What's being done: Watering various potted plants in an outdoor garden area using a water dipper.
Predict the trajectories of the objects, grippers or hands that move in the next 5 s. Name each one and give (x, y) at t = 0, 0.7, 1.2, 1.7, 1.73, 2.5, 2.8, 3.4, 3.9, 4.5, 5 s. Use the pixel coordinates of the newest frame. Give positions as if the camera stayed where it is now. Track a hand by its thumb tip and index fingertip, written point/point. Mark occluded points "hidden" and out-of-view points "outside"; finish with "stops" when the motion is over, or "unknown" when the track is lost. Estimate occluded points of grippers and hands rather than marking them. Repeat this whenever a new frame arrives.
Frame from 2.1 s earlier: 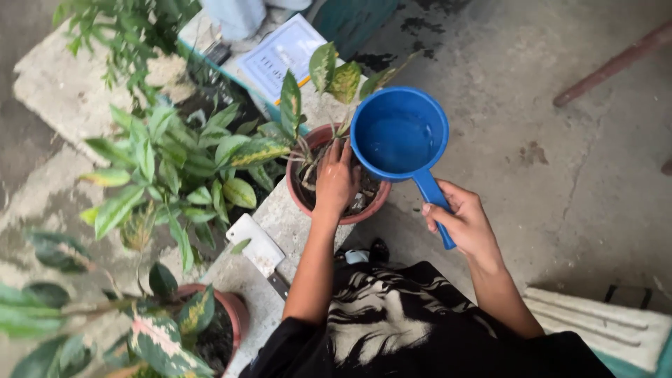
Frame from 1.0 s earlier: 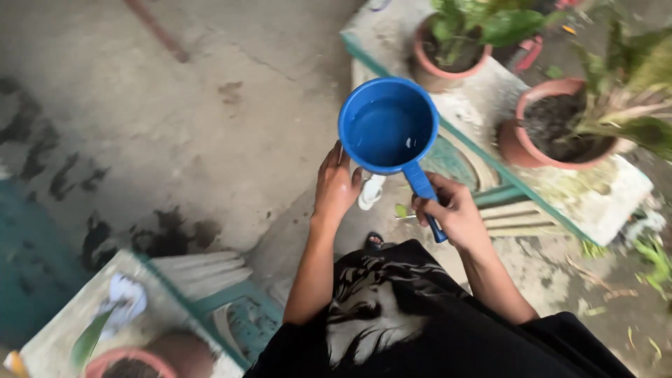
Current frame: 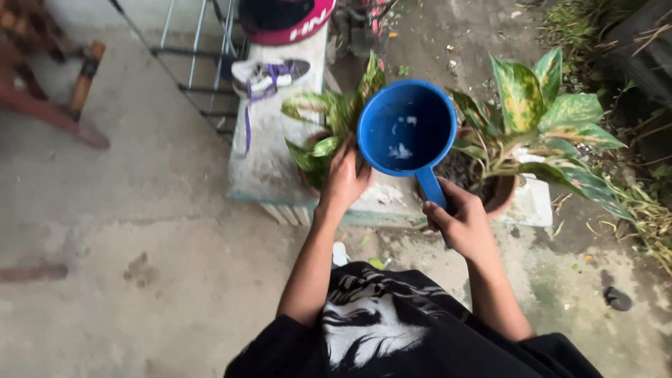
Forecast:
blue plastic water dipper: (408, 132) (372, 106) (365, 103) (371, 108) (371, 108) (527, 143) (624, 170) (625, 148) (603, 133) (602, 146) outside
left hand: (370, 160)/(358, 134) (345, 143)/(344, 121) (343, 142)/(341, 123) (343, 146)/(342, 126) (343, 146)/(342, 127) (446, 166)/(454, 140) (515, 195)/(523, 175) (518, 179)/(518, 166) (511, 168)/(504, 162) (513, 175)/(509, 166) (599, 269)/(626, 247)
right hand: (425, 204)/(424, 181) (380, 172)/(395, 150) (376, 170)/(390, 147) (378, 176)/(389, 151) (378, 178)/(389, 152) (532, 239)/(531, 201) (622, 267)/(622, 234) (604, 228)/(628, 205) (571, 205)/(599, 183) (565, 212)/(585, 199) (651, 365)/(655, 348)

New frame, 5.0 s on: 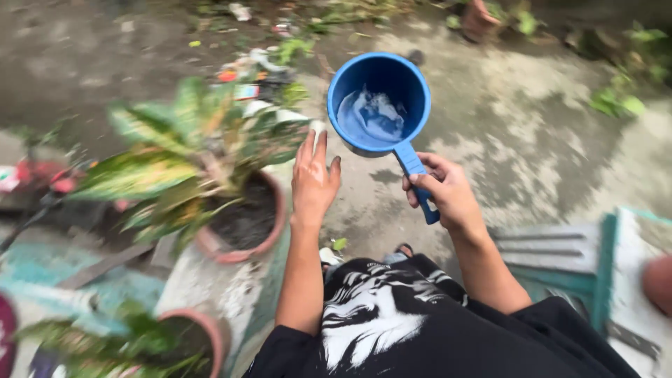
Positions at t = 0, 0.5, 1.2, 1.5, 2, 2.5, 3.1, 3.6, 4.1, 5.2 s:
blue plastic water dipper: (380, 109) (598, 143) outside outside outside outside outside outside outside outside
left hand: (337, 161)/(322, 132) (535, 147)/(541, 119) outside outside outside outside outside outside outside outside
right hand: (414, 176)/(405, 159) (586, 201)/(581, 189) outside outside outside outside outside outside outside outside

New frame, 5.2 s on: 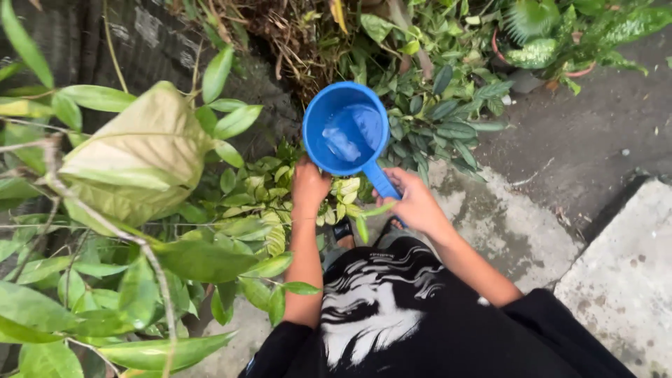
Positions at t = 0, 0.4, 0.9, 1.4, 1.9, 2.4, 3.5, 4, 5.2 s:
blue plastic water dipper: (346, 132) (456, 106) (591, 69) (565, 22) outside outside outside outside outside
left hand: (328, 167)/(318, 153) (393, 142)/(384, 117) (484, 112)/(476, 86) (490, 78)/(494, 60) (480, 45)/(483, 34) (489, 50)/(481, 43) outside outside outside
right hand: (384, 200)/(374, 177) (477, 179)/(467, 157) (593, 143)/(587, 118) (571, 106)/(568, 76) (553, 64)/(557, 30) (552, 71)/(560, 34) outside outside outside

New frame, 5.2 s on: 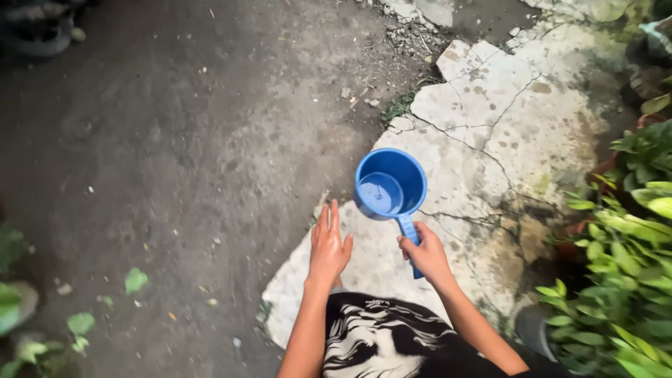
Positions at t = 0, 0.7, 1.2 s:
blue plastic water dipper: (391, 188) (389, 38) outside
left hand: (351, 236)/(331, 201) (356, 65)/(345, 37) outside
right hand: (398, 238)/(402, 233) (391, 74)/(396, 69) (395, 2)/outside

